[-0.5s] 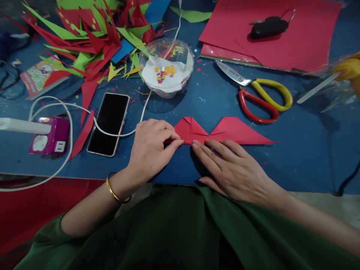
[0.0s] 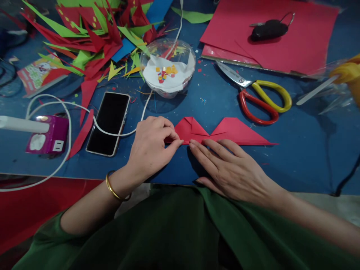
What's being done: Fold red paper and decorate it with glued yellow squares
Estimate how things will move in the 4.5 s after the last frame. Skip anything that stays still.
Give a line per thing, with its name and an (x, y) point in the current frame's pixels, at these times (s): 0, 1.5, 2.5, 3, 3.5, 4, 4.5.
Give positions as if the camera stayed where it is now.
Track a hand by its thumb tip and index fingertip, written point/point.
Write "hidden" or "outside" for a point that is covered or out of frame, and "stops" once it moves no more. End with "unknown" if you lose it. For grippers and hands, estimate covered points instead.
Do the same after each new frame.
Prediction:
left hand: (179, 138)/(175, 143) (149, 145)/(155, 136) (199, 183)/(192, 148) (175, 172)/(169, 142) (202, 175)/(201, 146) (208, 178)/(203, 145) (199, 151)/(201, 145)
right hand: (196, 178)/(190, 146) (181, 181)/(176, 147) (207, 172)/(202, 146) (205, 172)/(201, 145) (246, 165)/(246, 139) (267, 167)/(277, 140) (220, 147)/(214, 146)

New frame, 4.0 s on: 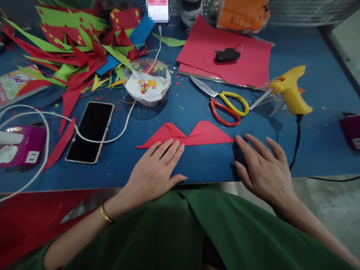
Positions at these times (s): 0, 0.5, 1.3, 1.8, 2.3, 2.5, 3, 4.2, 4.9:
left hand: (188, 177)/(183, 147) (178, 152)/(181, 147) (180, 141)/(180, 143) (181, 137)/(176, 142) (179, 136)/(174, 142) (181, 137)/(176, 139) (192, 160)/(188, 142) (196, 165)/(194, 140) (196, 165)/(194, 140)
right hand: (237, 162)/(239, 138) (196, 147)/(192, 147) (191, 140)/(192, 142) (191, 139)/(192, 141) (193, 138)/(193, 141) (193, 138)/(192, 140) (195, 137)/(192, 140) (226, 136)/(228, 132) (244, 135)/(247, 133)

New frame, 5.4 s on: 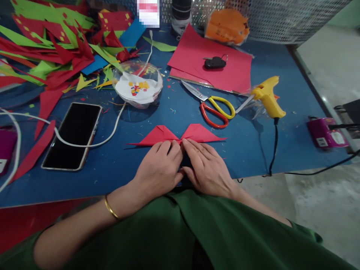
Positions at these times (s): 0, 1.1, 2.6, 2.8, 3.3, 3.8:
left hand: (183, 166)/(182, 147) (179, 161)/(181, 146) (133, 143)/(129, 151) (116, 142)/(119, 143) (170, 170)/(164, 147) (136, 169)/(133, 147)
right hand: (181, 167)/(180, 145) (184, 165)/(179, 142) (169, 168)/(164, 146) (170, 167)/(163, 147) (174, 166)/(165, 148) (174, 165)/(165, 148)

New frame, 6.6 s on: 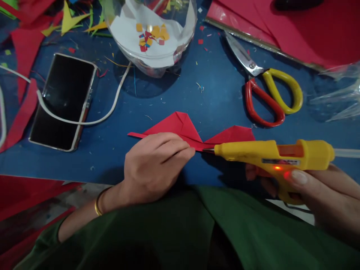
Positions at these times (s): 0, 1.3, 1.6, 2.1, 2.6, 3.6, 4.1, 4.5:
yellow hot glue gun: (273, 157) (264, 157) (266, 159) (267, 159) (273, 162) outside outside outside
left hand: (187, 155)/(194, 155) (189, 154)/(196, 156) (189, 154)/(195, 154) (187, 153)/(195, 154) (186, 153)/(193, 151) (186, 151)/(194, 151) (187, 150)/(193, 147) (188, 151)/(195, 151)
right hand: (279, 170)/(251, 177) (264, 173)/(251, 188) (266, 174)/(252, 188) (266, 171)/(260, 194) (270, 175)/(255, 185) outside/(351, 162) outside outside

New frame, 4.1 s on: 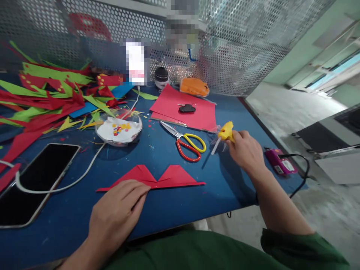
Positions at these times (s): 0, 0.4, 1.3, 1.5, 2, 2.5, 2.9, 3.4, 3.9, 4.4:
left hand: (144, 191)/(150, 189) (147, 193)/(153, 192) (149, 189)/(152, 187) (155, 200)/(157, 188) (159, 210)/(156, 190) (165, 215)/(160, 188) (165, 217)/(158, 188) (166, 223)/(158, 190) (139, 217)/(131, 190) (166, 196)/(168, 186)
right hand: (227, 140)/(229, 135) (221, 164)/(221, 147) (163, 209)/(161, 187) (164, 208)/(162, 186) (161, 214)/(160, 189) (170, 210)/(167, 189) (169, 211)/(168, 189) (168, 212)/(167, 190) (183, 206)/(182, 185) (193, 203)/(190, 183)

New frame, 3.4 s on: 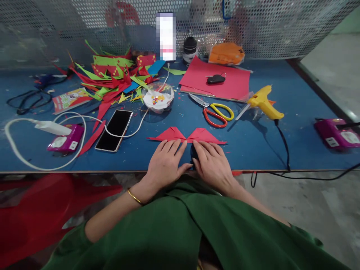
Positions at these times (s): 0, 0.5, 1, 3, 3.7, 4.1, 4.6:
yellow hot glue gun: (263, 101) (263, 101) (263, 101) (253, 160) stops
left hand: (192, 163)/(186, 142) (173, 156)/(166, 139) (192, 145)/(194, 140) (207, 144)/(209, 144) stops
right hand: (194, 157)/(193, 142) (206, 154)/(206, 141) (215, 154)/(213, 140) (242, 164)/(249, 169) (239, 163)/(250, 168) (240, 163)/(252, 169) (241, 164)/(253, 169)

